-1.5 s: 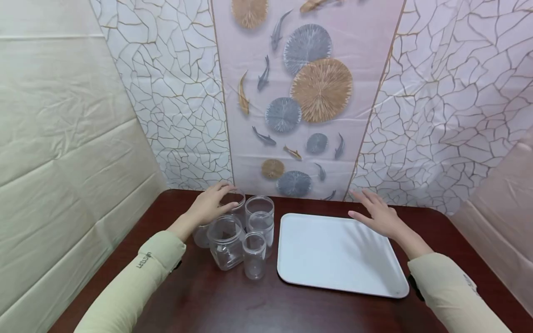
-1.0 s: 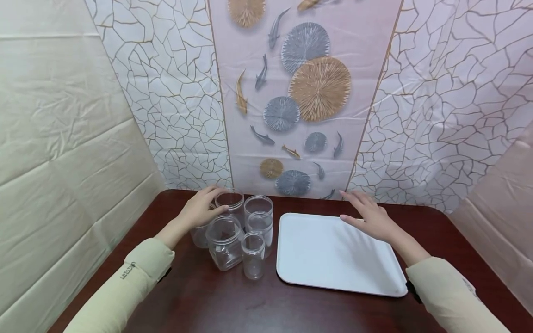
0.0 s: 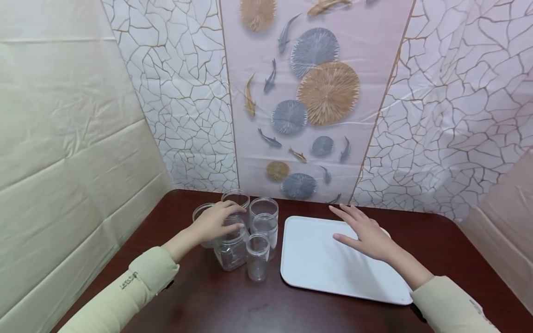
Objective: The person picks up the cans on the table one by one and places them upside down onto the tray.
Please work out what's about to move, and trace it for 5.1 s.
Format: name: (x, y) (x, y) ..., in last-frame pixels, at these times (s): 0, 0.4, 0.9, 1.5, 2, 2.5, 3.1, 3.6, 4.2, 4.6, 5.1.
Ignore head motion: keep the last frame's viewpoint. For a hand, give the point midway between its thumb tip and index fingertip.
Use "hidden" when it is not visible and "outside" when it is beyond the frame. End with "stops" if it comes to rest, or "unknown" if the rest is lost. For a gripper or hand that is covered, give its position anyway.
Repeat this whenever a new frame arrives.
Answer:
square clear plastic jar: (231, 246) (231, 246) (231, 246) (231, 246) (231, 246) (228, 247) (216, 238) (212, 225) (222, 207) (229, 194) (240, 183)
left hand: (250, 218) (251, 223) (250, 230) (249, 234) (246, 234) (240, 233) (228, 224) (224, 210) (228, 192) (232, 181) (238, 173)

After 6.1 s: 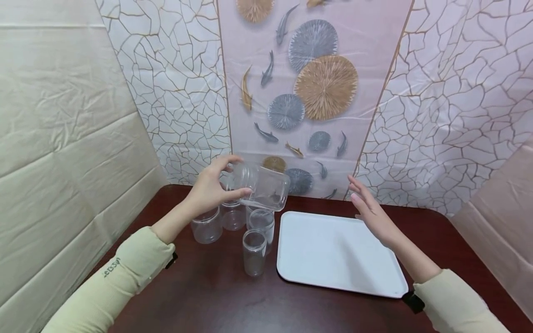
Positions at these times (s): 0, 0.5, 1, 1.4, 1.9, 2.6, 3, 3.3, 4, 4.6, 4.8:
square clear plastic jar: (261, 186) (274, 193) (278, 195) (279, 198) (285, 203) (302, 204) (306, 207) (306, 208) (309, 215) stops
left hand: (253, 176) (264, 183) (266, 185) (264, 188) (268, 194) (284, 195) (287, 197) (287, 199) (289, 207) (286, 207) (283, 207)
right hand: (354, 185) (358, 182) (350, 183) (346, 186) (337, 189) (332, 191) (331, 192) (330, 193) (330, 203) (333, 197) (335, 197)

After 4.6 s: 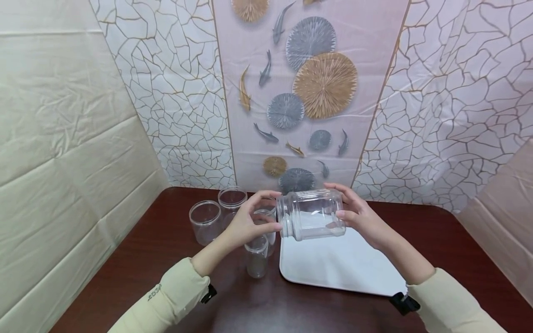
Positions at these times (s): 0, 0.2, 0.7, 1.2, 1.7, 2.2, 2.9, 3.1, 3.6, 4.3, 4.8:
square clear plastic jar: (312, 215) (314, 214) (314, 216) (316, 219) (323, 221) (332, 224) (341, 227) (343, 227) (352, 226) (365, 226) (369, 219)
left hand: (286, 208) (283, 208) (278, 214) (270, 221) (253, 225) (244, 226) (227, 219) (224, 217) (220, 223) (216, 226) (213, 228)
right hand: (333, 197) (336, 197) (336, 197) (336, 200) (338, 204) (342, 207) (347, 212) (348, 213) (356, 210) (363, 211) (366, 204)

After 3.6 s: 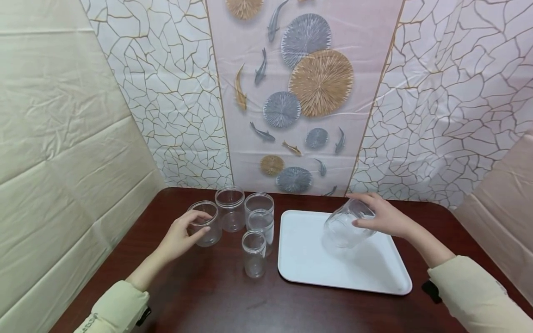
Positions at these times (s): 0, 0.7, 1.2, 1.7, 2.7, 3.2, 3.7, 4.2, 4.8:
square clear plastic jar: (350, 224) (362, 224) (367, 217) (371, 217) stops
left hand: (216, 223) (213, 227) (210, 228) (211, 226) (212, 224) (217, 212) (220, 203) (219, 204) (223, 201)
right hand: (353, 209) (360, 209) (363, 202) (367, 198) (371, 198) (371, 197) (368, 195) (357, 190) (350, 189)

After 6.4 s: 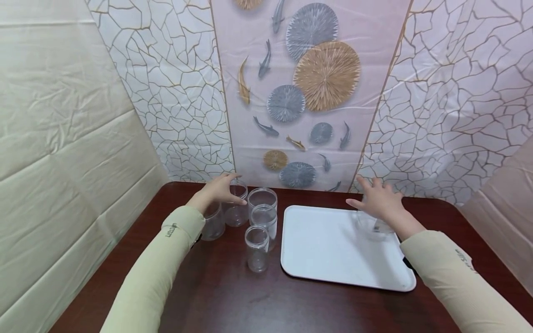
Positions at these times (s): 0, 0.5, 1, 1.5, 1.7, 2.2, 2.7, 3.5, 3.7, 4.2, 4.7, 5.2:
tall round clear plastic jar: (235, 204) (234, 203) (234, 201) (227, 188) (224, 183) (226, 165) (236, 163) (255, 166) (259, 167) (270, 177) (286, 185) (298, 191)
left hand: (249, 187) (251, 193) (249, 194) (241, 178) (238, 172) (233, 156) (236, 155) (246, 162) (249, 164) (259, 171) (272, 179) (282, 184)

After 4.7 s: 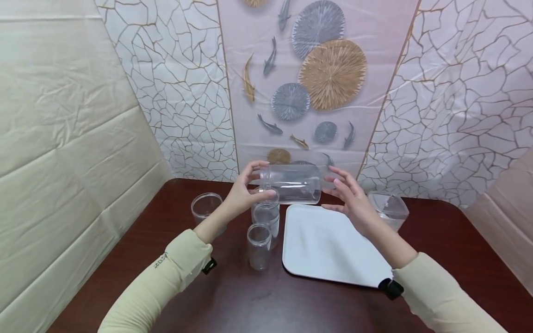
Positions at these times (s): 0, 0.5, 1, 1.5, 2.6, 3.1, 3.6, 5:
tall round clear plastic jar: (290, 184) (302, 189) (307, 196) (309, 203) (308, 208) (312, 213) (320, 219) (357, 224)
left hand: (276, 177) (285, 183) (291, 187) (293, 194) (288, 202) (282, 210) (273, 213) (263, 216)
right hand: (335, 172) (336, 173) (331, 178) (329, 191) (330, 195) (334, 196) (342, 200) (366, 208)

